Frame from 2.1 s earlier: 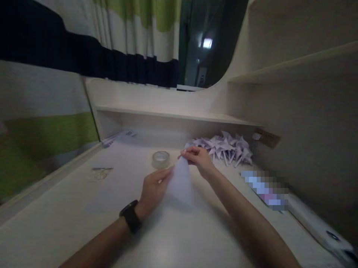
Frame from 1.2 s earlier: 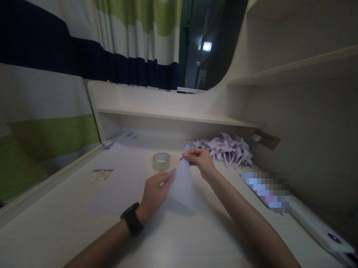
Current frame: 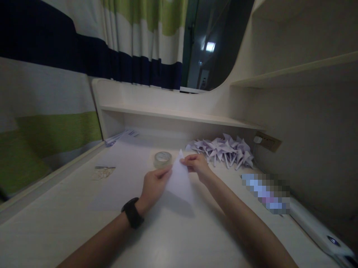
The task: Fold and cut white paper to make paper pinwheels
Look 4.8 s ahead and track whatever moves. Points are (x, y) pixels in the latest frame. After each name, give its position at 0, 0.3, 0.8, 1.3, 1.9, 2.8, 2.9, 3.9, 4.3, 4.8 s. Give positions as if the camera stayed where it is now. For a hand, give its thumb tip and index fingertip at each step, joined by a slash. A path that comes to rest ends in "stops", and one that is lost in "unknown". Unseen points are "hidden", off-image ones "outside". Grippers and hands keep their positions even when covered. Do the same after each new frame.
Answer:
folded white paper square: (180, 179) (182, 185) (179, 182) (180, 186) (180, 189) (178, 183) (179, 184) (176, 188) (172, 198) (170, 197)
left hand: (171, 171)/(173, 166) (174, 174)/(177, 169) (170, 172)/(173, 168) (172, 174)/(176, 172) (175, 176)/(178, 173) (173, 174)/(174, 170) (173, 175)/(175, 171) (173, 169)/(175, 170) (175, 175)/(171, 181) (174, 173)/(166, 181)
right hand: (179, 160)/(183, 163) (183, 158)/(185, 160) (180, 159)/(184, 164) (181, 160)/(184, 164) (181, 166)/(184, 168) (182, 173)/(184, 179) (183, 175)/(185, 179) (183, 181)/(185, 186) (177, 190)/(182, 194) (178, 193)/(183, 197)

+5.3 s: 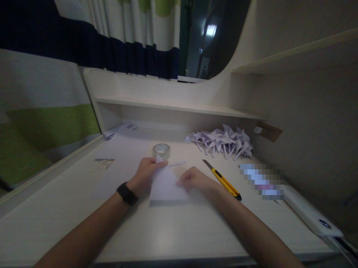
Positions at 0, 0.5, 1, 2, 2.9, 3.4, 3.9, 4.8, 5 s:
folded white paper square: (166, 185) (163, 184) (149, 163) (172, 186) (166, 173) (179, 196) (176, 208) (195, 186) (190, 169)
left hand: (169, 163)/(162, 169) (167, 162)/(160, 167) (149, 149)/(143, 152) (176, 169)/(174, 170) (165, 158)/(162, 161) (167, 167)/(167, 171) (175, 191)/(167, 196) (161, 178)/(159, 184) (157, 153)/(160, 158)
right hand: (176, 186)/(181, 189) (178, 190)/(184, 194) (187, 201)/(186, 199) (179, 179)/(180, 180) (185, 167)/(182, 163) (188, 185)/(188, 185) (185, 193)/(183, 193) (207, 173)/(205, 173) (202, 165)/(201, 167)

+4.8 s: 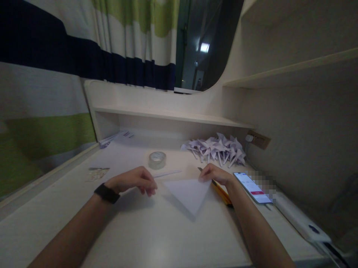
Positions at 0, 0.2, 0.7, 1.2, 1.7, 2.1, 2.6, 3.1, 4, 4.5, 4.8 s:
folded white paper square: (190, 194) (185, 177) (184, 196) (191, 199) (194, 194) (194, 194) (193, 197) (189, 203) (191, 201) (189, 204) (190, 204)
yellow and black utility knife: (218, 189) (218, 189) (218, 189) (218, 189) (216, 187) (212, 189) (213, 195) (210, 200) (210, 208) stops
left hand: (156, 186)/(154, 192) (153, 162)/(155, 166) (180, 194)/(184, 188) (180, 201)/(184, 190) (189, 190)/(192, 187) (189, 190)/(190, 189) (186, 190)/(190, 186) (180, 187)/(188, 187) (185, 195)/(191, 189) (187, 201)/(193, 192) unknown
right hand: (201, 181)/(200, 181) (196, 172)/(196, 175) (192, 206)/(188, 206) (214, 223)/(208, 219) (212, 186)/(214, 180) (211, 190)/(207, 184) (214, 197)/(209, 191) (214, 202)/(207, 194) (213, 208)/(204, 202) (212, 208)/(202, 202) (213, 211)/(202, 205)

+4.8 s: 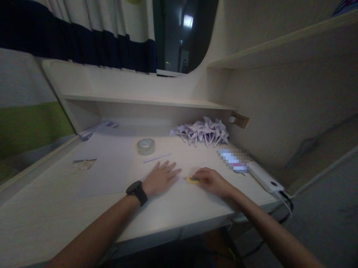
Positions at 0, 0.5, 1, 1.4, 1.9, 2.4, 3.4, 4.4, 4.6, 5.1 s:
folded white paper square: (179, 180) (179, 181) (179, 181) (179, 181) hidden hidden (180, 181) (175, 180) (175, 180) (173, 174)
yellow and black utility knife: (195, 182) (195, 182) (195, 181) (194, 182) (194, 182) (194, 182) (196, 183) (204, 184) (205, 181) (210, 177)
right hand: (199, 183)/(190, 179) (201, 184)/(192, 181) (191, 183)/(187, 182) (189, 183)/(187, 183) (189, 183)/(187, 185) (188, 183)/(186, 183) (191, 185)/(189, 186) (200, 185)/(198, 184) (201, 182)/(199, 181) (205, 175)/(203, 173)

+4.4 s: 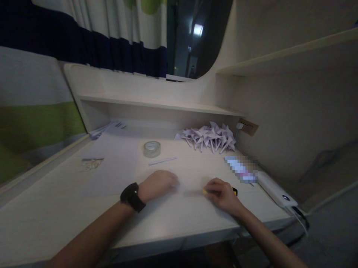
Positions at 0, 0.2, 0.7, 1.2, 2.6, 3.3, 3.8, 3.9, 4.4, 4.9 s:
folded white paper square: (180, 186) (180, 186) (179, 179) (184, 174) (182, 176) (179, 178) (183, 184) (182, 185) (183, 187) (185, 188)
yellow and black utility knife: (210, 192) (212, 189) (216, 185) (216, 185) (213, 177) (207, 184) (201, 184) (201, 185) (200, 189) (202, 191)
left hand: (178, 190)/(176, 189) (178, 190)/(175, 192) (177, 188)/(179, 190) (181, 174)/(182, 177) (171, 166)/(171, 164) (170, 166)/(166, 163) (182, 184)/(187, 177) (181, 183)/(185, 175) (181, 184)/(184, 175) (183, 187)/(186, 176)
right hand: (205, 193)/(203, 191) (206, 189)/(204, 188) (211, 183)/(208, 181) (210, 183)/(208, 181) (209, 175)/(206, 170) (201, 182)/(199, 185) (195, 184)/(194, 185) (194, 185)/(192, 185) (198, 190)/(191, 188) (201, 193)/(193, 191)

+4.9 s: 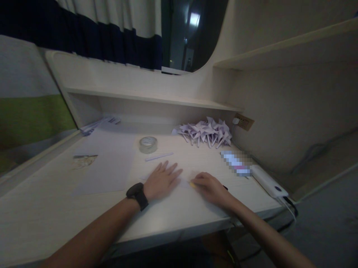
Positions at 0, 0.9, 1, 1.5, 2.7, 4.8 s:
folded white paper square: (182, 182) (182, 183) (182, 184) (181, 183) (172, 172) (170, 162)
yellow and black utility knife: (199, 185) (200, 187) (200, 187) (199, 188) (213, 183) (218, 182)
left hand: (180, 181)/(183, 171) (179, 181)/(182, 171) (179, 181)/(182, 171) (178, 181)/(182, 171) (169, 180)/(166, 164) (159, 150)/(156, 147)
right hand: (198, 186)/(190, 185) (195, 188)/(190, 187) (195, 188)/(191, 188) (194, 188)/(191, 189) (208, 186)/(205, 184) (189, 158)/(191, 162)

